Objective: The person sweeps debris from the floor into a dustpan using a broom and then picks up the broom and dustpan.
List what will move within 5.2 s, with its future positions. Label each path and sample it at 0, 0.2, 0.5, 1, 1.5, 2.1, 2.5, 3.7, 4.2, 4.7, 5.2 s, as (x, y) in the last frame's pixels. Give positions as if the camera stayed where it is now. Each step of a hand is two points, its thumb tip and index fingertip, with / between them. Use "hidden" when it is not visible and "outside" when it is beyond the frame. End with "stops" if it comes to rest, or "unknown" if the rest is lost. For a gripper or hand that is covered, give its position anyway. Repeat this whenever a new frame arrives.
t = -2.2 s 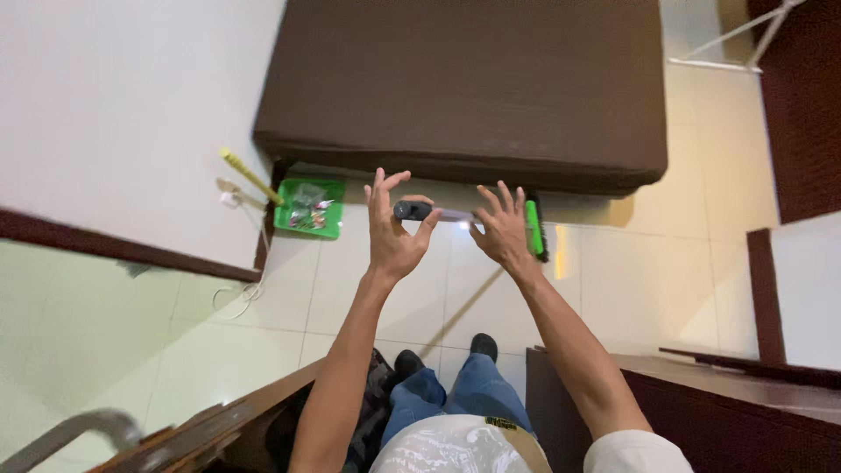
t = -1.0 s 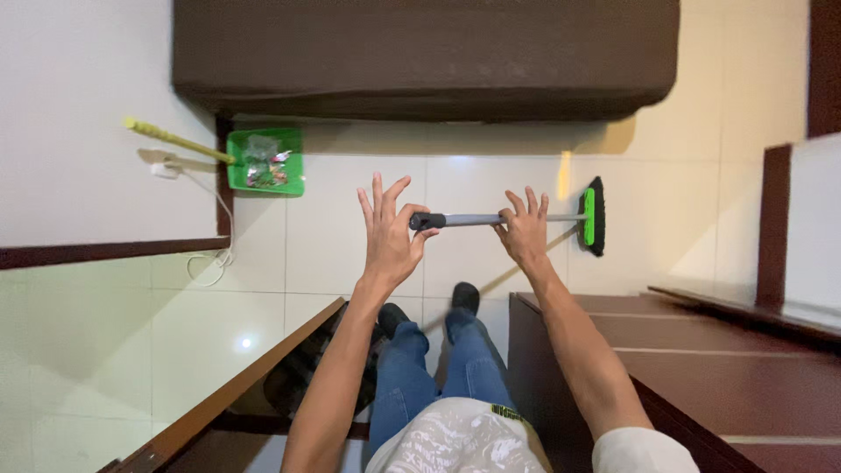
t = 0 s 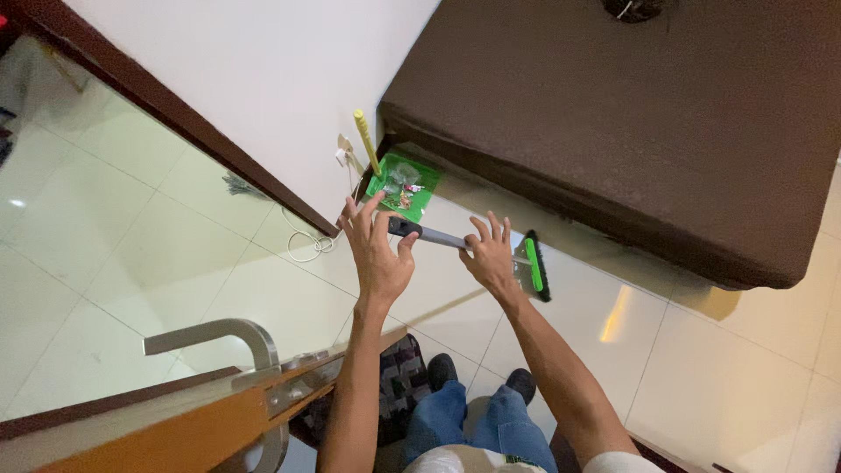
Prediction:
green broom with gray handle: (460, 243) (471, 242) (535, 250) (674, 285) (655, 271) (543, 253) (441, 245) (599, 255) (620, 255) (588, 226) (544, 185)
left hand: (416, 235)/(401, 219) (433, 234)/(420, 218) (506, 239)/(494, 226) (661, 274)/(651, 258) (635, 261)/(631, 250) (518, 243)/(512, 229) (407, 236)/(394, 222) (632, 250)/(631, 230) (624, 248)/(620, 235) (584, 214)/(582, 206) (541, 193)/(539, 183)
right hand: (461, 253)/(467, 246) (472, 251)/(479, 244) (531, 260)/(537, 254) (654, 300)/(662, 291) (636, 282)/(644, 272) (524, 263)/(535, 251) (434, 253)/(443, 239) (582, 254)/(594, 242) (636, 259)/(632, 226) (585, 204)/(586, 192) (553, 165)/(555, 158)

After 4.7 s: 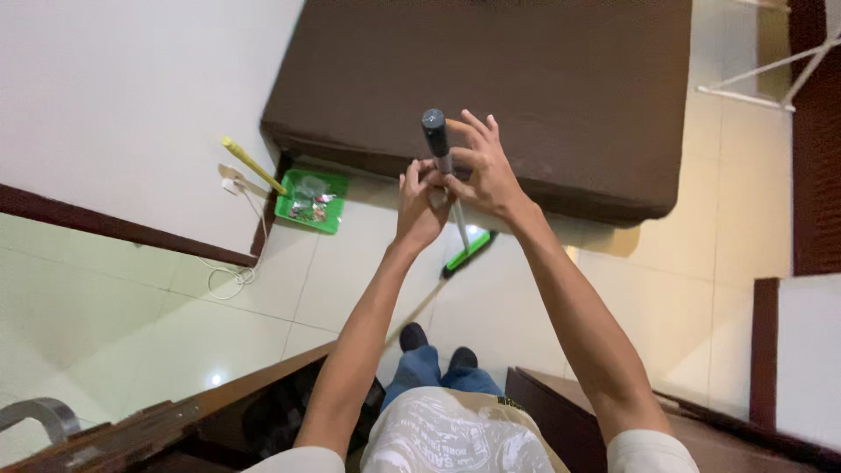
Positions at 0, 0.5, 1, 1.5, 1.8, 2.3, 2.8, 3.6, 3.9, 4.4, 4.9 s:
green broom with gray handle: (455, 204) (410, 169) (395, 173) (421, 162) (435, 169) (459, 158) (480, 122) (471, 142) (461, 163) stops
left hand: (452, 192)/(449, 185) (415, 178)/(413, 168) (402, 180)/(393, 181) (424, 175)/(415, 175) (438, 180)/(429, 181) (457, 181)/(452, 176) (477, 147)/(469, 140) (469, 171)/(461, 166) (457, 190)/(449, 185) (463, 168)/(456, 171) (461, 173)/(450, 171)
right hand: (444, 182)/(443, 170) (403, 148)/(405, 140) (397, 147)/(392, 116) (434, 135)/(427, 123) (440, 135)/(435, 116) (470, 122)/(454, 74) (495, 82)/(480, 35) (491, 88)/(486, 67) (486, 82)/(476, 63) (481, 90)/(479, 76) (484, 94)/(480, 86)

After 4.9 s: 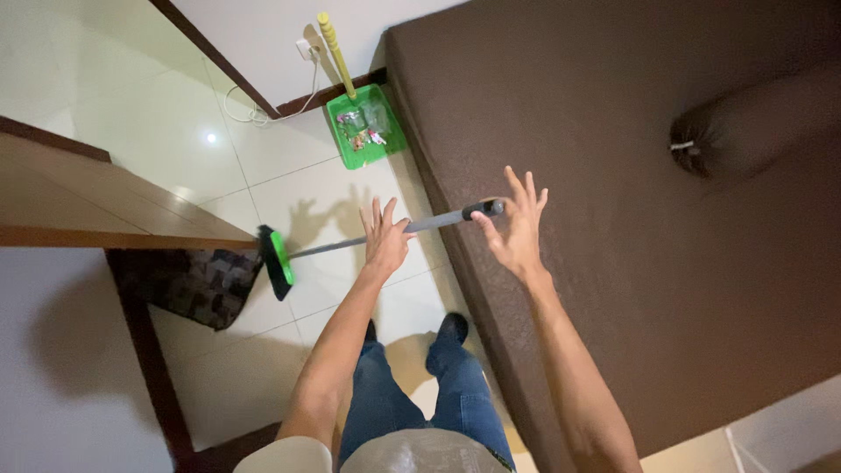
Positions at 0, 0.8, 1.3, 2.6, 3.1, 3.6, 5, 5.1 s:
green broom with gray handle: (413, 227) (489, 213) (507, 205) (260, 138) (282, 177) (354, 193) (335, 234) (334, 228)
left hand: (411, 237)/(408, 225) (482, 224)/(477, 208) (489, 216)/(488, 200) (309, 155)/(290, 135) (310, 186)/(307, 170) (361, 196)/(350, 195) (310, 226)/(335, 218) (305, 220)/(323, 211)
right hand: (474, 219)/(483, 209) (560, 199)/(573, 194) (576, 195)/(589, 187) (173, 111)/(197, 75) (208, 127)/(236, 95) (347, 181)/(365, 158) (341, 230)/(359, 234) (341, 228)/(357, 231)

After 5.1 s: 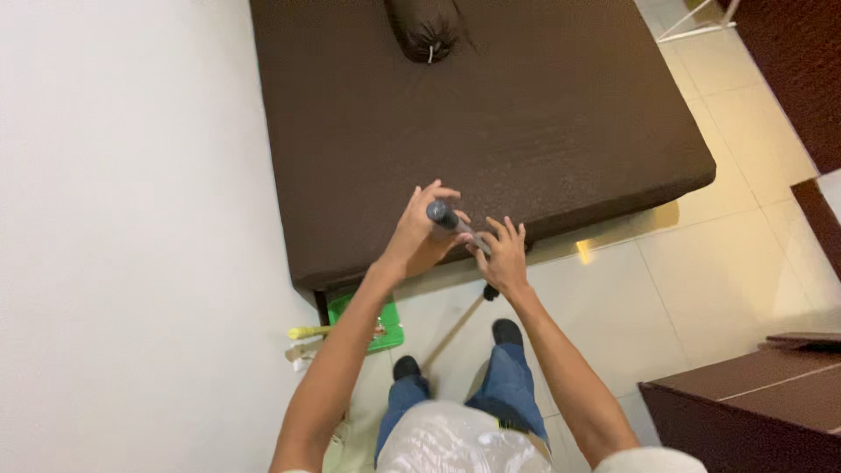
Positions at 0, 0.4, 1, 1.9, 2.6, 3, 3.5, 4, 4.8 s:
green broom with gray handle: (474, 239) (467, 257) (488, 273) (509, 282) (504, 286) (480, 287) (434, 299) (364, 315) (436, 291)
left hand: (467, 240)/(462, 220) (455, 262)/(451, 251) (458, 287)/(449, 270) (466, 302)/(465, 285) (466, 303)/(459, 294) (438, 302)/(436, 293) (394, 309)/(391, 301) (321, 335)/(326, 318) (375, 318)/(377, 302)
right hand: (474, 251)/(478, 237) (476, 270)/(474, 254) (490, 279)/(493, 270) (508, 291)/(512, 278) (505, 294)/(507, 281) (483, 293)/(486, 285) (440, 302)/(444, 291) (377, 311)/(380, 299) (448, 287)/(453, 282)

